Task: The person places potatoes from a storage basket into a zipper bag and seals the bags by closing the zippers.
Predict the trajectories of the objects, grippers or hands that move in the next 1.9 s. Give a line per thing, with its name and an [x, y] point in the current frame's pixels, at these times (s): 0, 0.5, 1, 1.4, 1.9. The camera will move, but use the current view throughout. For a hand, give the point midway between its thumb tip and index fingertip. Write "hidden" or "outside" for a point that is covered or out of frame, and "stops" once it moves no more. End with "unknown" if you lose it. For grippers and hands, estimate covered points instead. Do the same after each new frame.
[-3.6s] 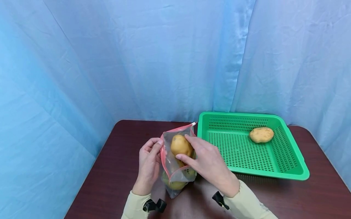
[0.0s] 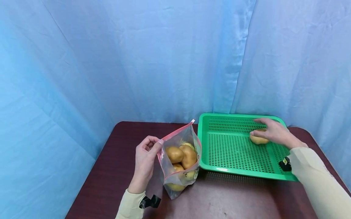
pale speckled potato: [260, 136] [253, 137] [252, 138] [251, 134] hidden
right hand: [253, 126] [250, 132] [248, 137] [248, 134] unknown

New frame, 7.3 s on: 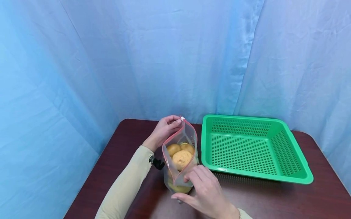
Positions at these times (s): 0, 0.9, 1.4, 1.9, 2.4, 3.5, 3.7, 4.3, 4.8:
clear zipper bag with red seal: [180, 161] [178, 159] [177, 154] [176, 154] [176, 156] [174, 158] stops
pale speckled potato: [183, 160] [183, 158] [181, 152] [180, 152] [183, 151] hidden hidden [184, 148] [184, 148]
left hand: [185, 121] [160, 121] [147, 131] [146, 130] [141, 135] [145, 136] stops
right hand: [182, 186] [205, 164] [209, 148] [209, 143] [216, 138] [160, 138] [153, 136] [149, 138] [150, 138]

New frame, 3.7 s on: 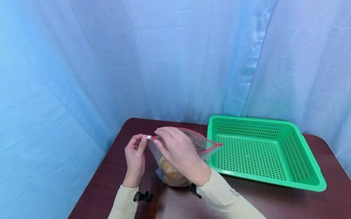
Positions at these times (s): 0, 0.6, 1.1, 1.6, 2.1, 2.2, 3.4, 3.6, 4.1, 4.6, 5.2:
right hand: [158, 137] [155, 138] [155, 138] [159, 139] [160, 138] [159, 139] [165, 141] [166, 141] [169, 142] [171, 143] [173, 143]

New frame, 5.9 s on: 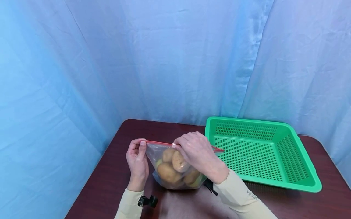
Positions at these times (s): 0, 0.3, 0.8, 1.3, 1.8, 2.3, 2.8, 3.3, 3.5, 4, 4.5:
right hand: [176, 145] [179, 145] [182, 146] [184, 146] [187, 147] [190, 147] [192, 147] [194, 147] [195, 147] [196, 148] [198, 149]

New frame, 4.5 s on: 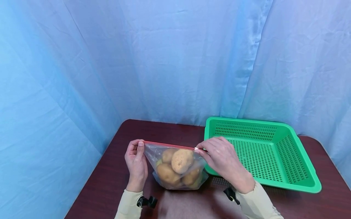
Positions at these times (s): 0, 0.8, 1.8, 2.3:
right hand: [198, 149] [202, 150] [210, 152] unknown

